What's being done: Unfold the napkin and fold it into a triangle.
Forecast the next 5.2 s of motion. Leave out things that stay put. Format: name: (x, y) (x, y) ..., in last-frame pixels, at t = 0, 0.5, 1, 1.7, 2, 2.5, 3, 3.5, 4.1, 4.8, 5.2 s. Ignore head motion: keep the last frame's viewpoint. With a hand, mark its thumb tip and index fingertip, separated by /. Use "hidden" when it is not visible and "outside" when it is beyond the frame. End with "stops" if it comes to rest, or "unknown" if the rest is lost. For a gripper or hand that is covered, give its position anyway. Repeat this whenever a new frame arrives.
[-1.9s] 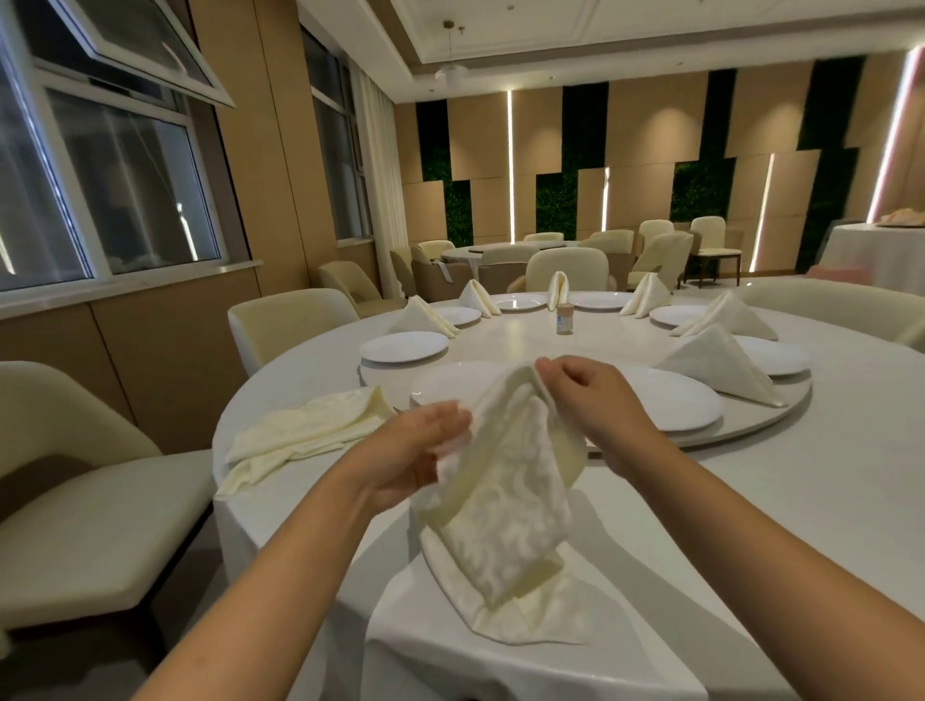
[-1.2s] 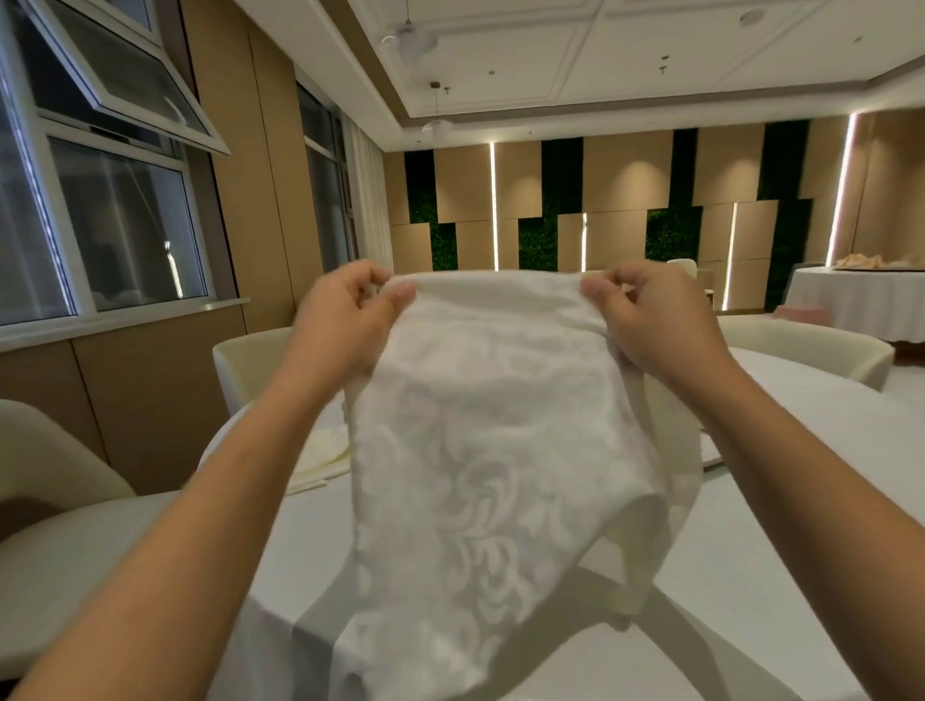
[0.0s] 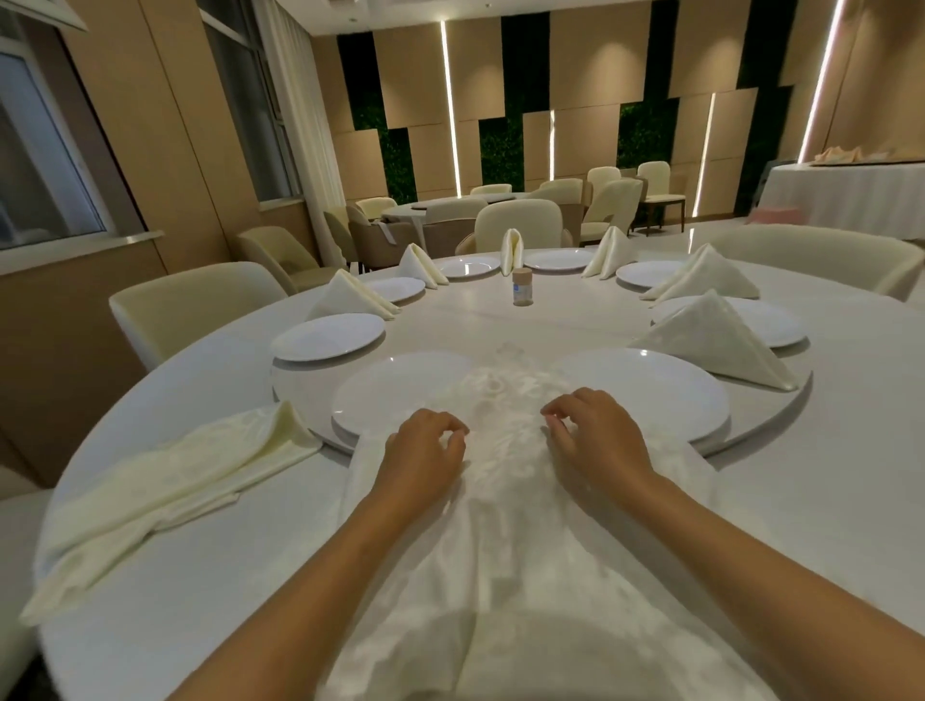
cream patterned cloth napkin: (513, 528) (530, 526) (553, 521) (542, 547) (538, 592) (520, 638) (510, 641) (491, 654) (471, 586) (488, 567) (504, 555)
left hand: (458, 430)/(469, 432) (363, 543)/(359, 531) (324, 564)/(324, 531) (489, 657)/(483, 687) (419, 564)/(411, 623) (363, 592)/(328, 659) (403, 669)/(400, 644) (350, 568)/(342, 593) (405, 478)/(396, 487) (429, 460)/(437, 450) (447, 449)/(446, 437)
right hand: (549, 414)/(544, 410) (525, 577)/(540, 514) (554, 591)/(569, 524) (559, 686)/outside outside (555, 535)/(564, 495) (602, 642)/(632, 602) (533, 506)/(564, 495) (480, 434)/(483, 430) (494, 426)/(517, 434) (522, 396)/(525, 399)

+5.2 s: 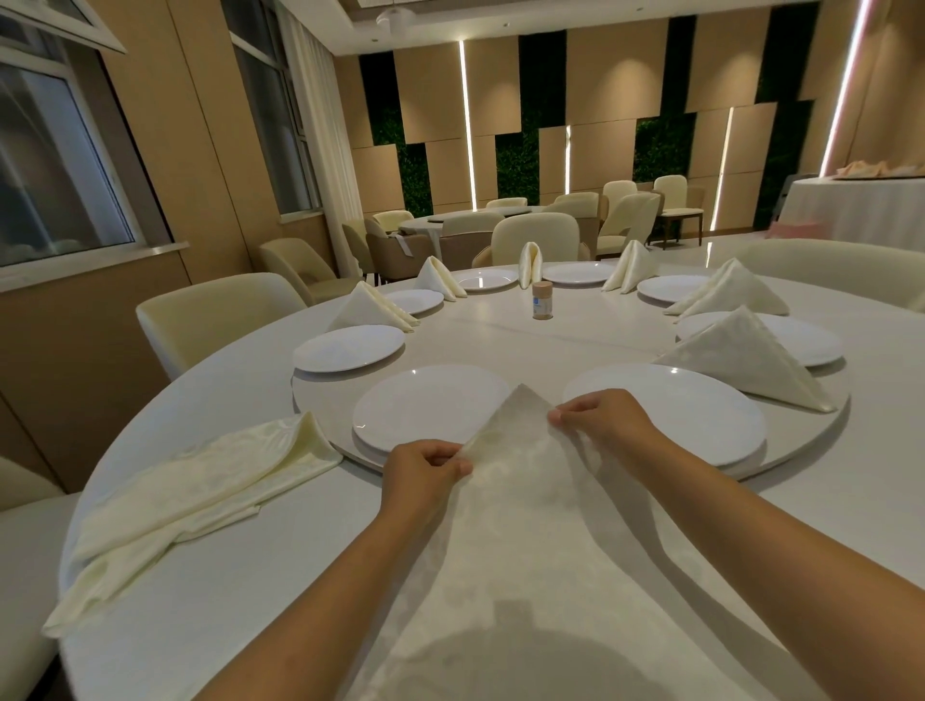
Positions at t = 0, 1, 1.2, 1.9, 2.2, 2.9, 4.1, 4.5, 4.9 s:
cream patterned cloth napkin: (528, 578) (527, 601) (535, 582) stops
left hand: (471, 466)/(470, 454) (509, 548)/(513, 522) (539, 670)/(517, 589) (326, 675)/(323, 590) (333, 660)/(341, 591) outside/(506, 618) (671, 684)/(656, 599) (611, 692)/(614, 632) outside/(409, 661)
right hand: (548, 413)/(551, 416) (554, 485)/(539, 467) (551, 585)/(525, 553) (552, 686)/(526, 590) (544, 671)/(527, 592) (648, 679)/(625, 594) (897, 686)/(860, 602) (710, 690)/(673, 602) outside/(444, 669)

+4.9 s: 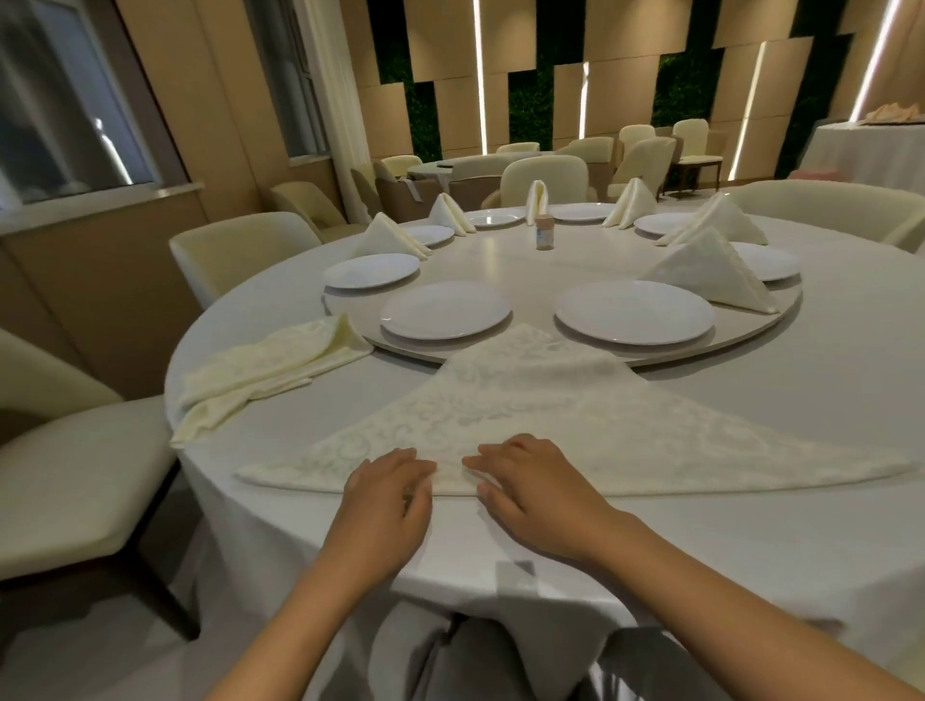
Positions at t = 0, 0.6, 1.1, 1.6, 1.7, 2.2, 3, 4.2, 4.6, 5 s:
cream patterned cloth napkin: (532, 423) (535, 427) (530, 429) (523, 478) (525, 469) (551, 457) (558, 453) (552, 472) (555, 468) (566, 479)
left hand: (419, 475)/(431, 452) (314, 454)/(300, 447) (298, 463)/(299, 446) (321, 380)/(341, 405) (339, 346)/(373, 369) (429, 393)/(432, 408) (437, 381)/(431, 387) (479, 485)/(479, 451) (610, 575)/(599, 565) (542, 555)/(545, 571)
right hand: (475, 476)/(456, 449) (448, 488)/(436, 473) (451, 486)/(447, 495) (473, 559)/(452, 585) (477, 516)/(453, 544) (478, 482)/(471, 464) (494, 467)/(476, 443) (563, 555)/(539, 489) (642, 569)/(623, 548) (650, 559)/(640, 551)

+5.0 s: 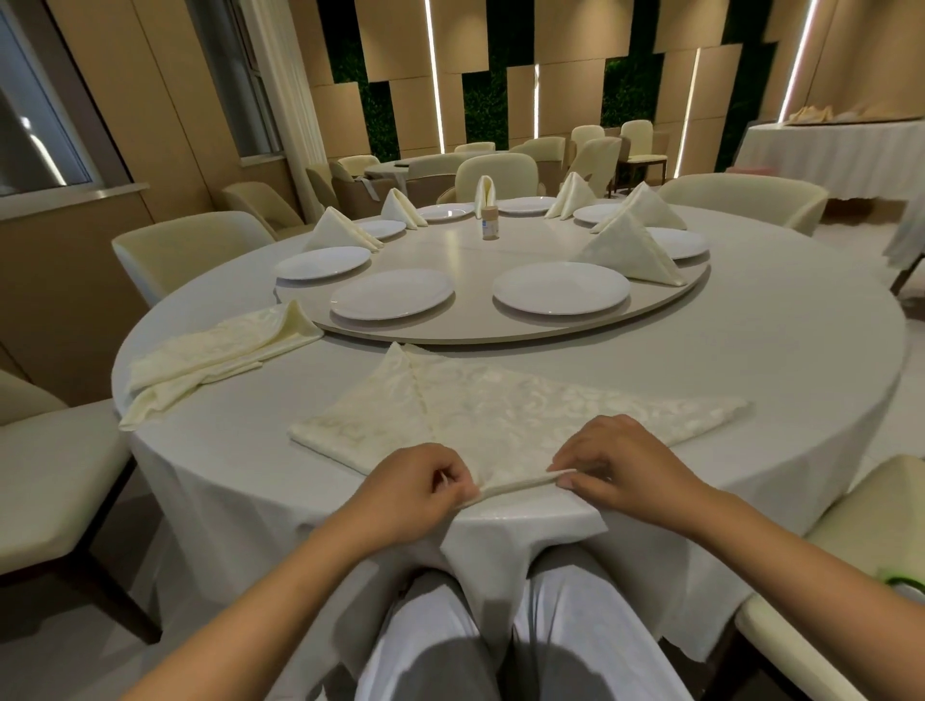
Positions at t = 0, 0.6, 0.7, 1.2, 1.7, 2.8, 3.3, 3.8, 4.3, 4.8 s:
cream patterned cloth napkin: (484, 419) (455, 421) (460, 423) (427, 428) (422, 437) (412, 436) (409, 434) (409, 434) (414, 439) (409, 415)
left hand: (466, 486)/(467, 496) (504, 459)/(500, 469) (485, 460)/(479, 475) (432, 457)/(419, 445) (437, 454)/(443, 406) (433, 450)/(434, 404) (455, 460)/(444, 407) (452, 446)/(448, 400) (347, 523)/(374, 488) (359, 468)/(344, 495)
right hand: (554, 479)/(550, 478) (542, 440)/(547, 437) (559, 425)/(560, 420) (440, 379)/(444, 370) (439, 372)/(434, 364) (442, 362)/(432, 353) (459, 442)/(445, 414) (491, 425)/(482, 389) (446, 493)/(436, 487) (440, 462)/(438, 463)

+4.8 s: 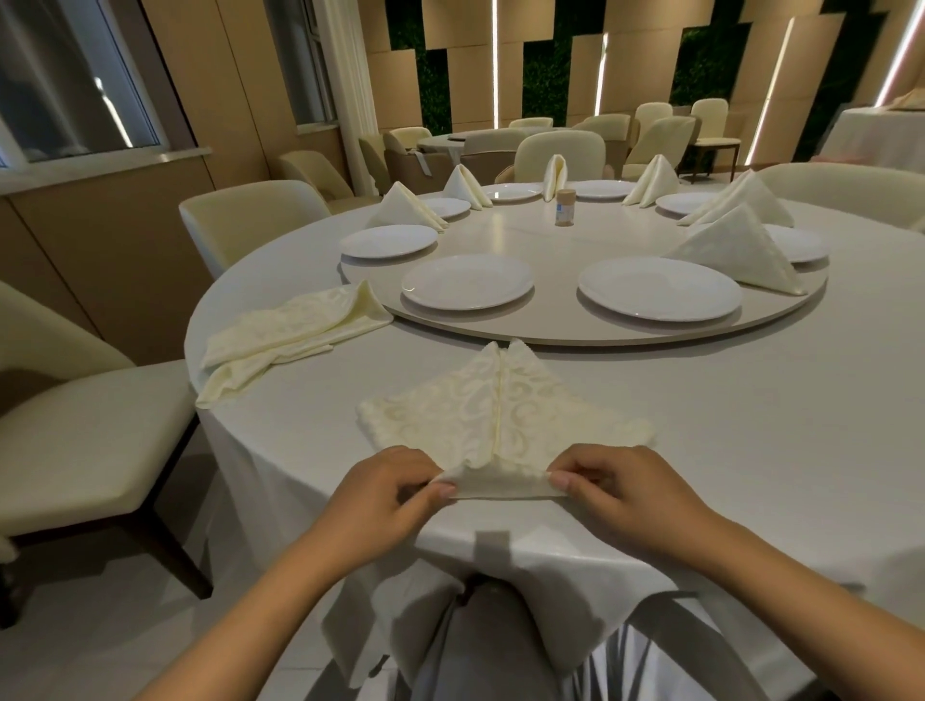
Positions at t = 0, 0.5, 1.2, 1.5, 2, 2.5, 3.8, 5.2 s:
cream patterned cloth napkin: (500, 423) (507, 417) (558, 460) (537, 480) (532, 484) (530, 482) (540, 478) (542, 460)
left hand: (458, 484)/(434, 508) (457, 469)/(467, 470) (519, 359)/(537, 356) (494, 404)/(494, 411) (491, 381)/(468, 376) (533, 404)/(511, 366) (552, 394)/(563, 364) (453, 403)/(444, 408)
right hand: (546, 486)/(541, 486) (566, 458)/(572, 482) (600, 337)/(595, 355) (582, 379)/(600, 390) (565, 371)/(566, 382) (545, 372)/(525, 352) (583, 403)/(578, 370) (625, 399)/(628, 401)

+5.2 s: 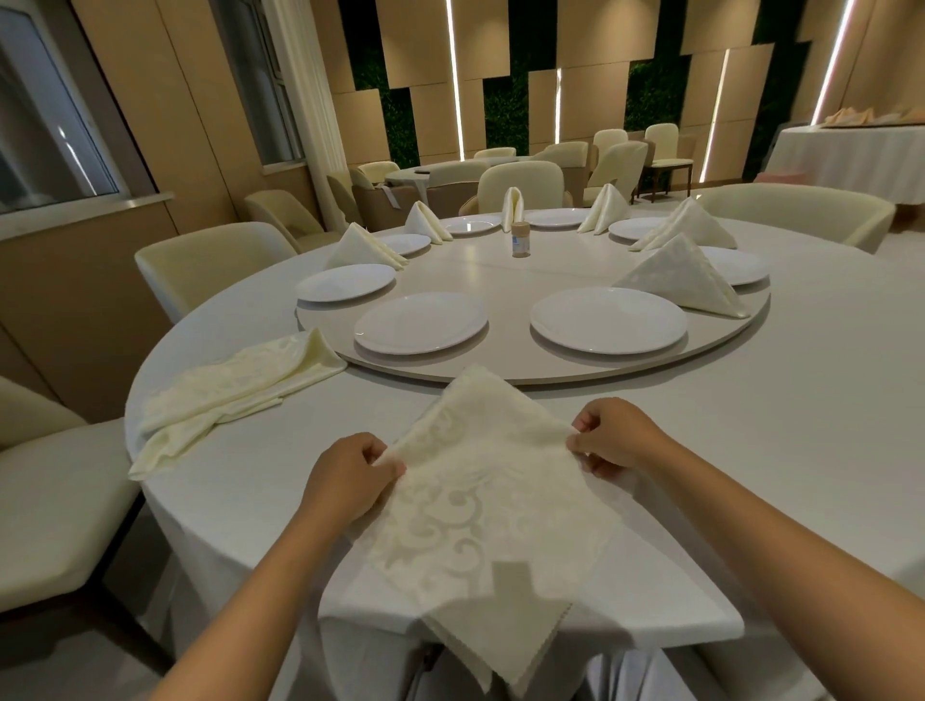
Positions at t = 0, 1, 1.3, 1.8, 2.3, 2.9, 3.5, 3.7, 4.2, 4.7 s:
cream patterned cloth napkin: (491, 513) (483, 497) (481, 497) (477, 494) (481, 498) (481, 498) (481, 498) (481, 498) (480, 502) (472, 399)
left hand: (399, 457)/(390, 464) (384, 483)/(393, 473) (435, 466)/(437, 440) (530, 491)/(518, 435) (532, 491)/(519, 434) (532, 490)/(519, 435) (450, 479)/(426, 433) (431, 486)/(378, 441) (448, 467)/(449, 443) (448, 367)/(435, 355)
right hand: (574, 440)/(577, 442) (568, 472)/(567, 463) (567, 477)/(564, 471) (588, 450)/(581, 439) (574, 425)/(562, 400) (581, 447)/(585, 409) (454, 468)/(435, 437) (454, 469)/(437, 437) (494, 449)/(492, 427) (491, 360)/(509, 350)

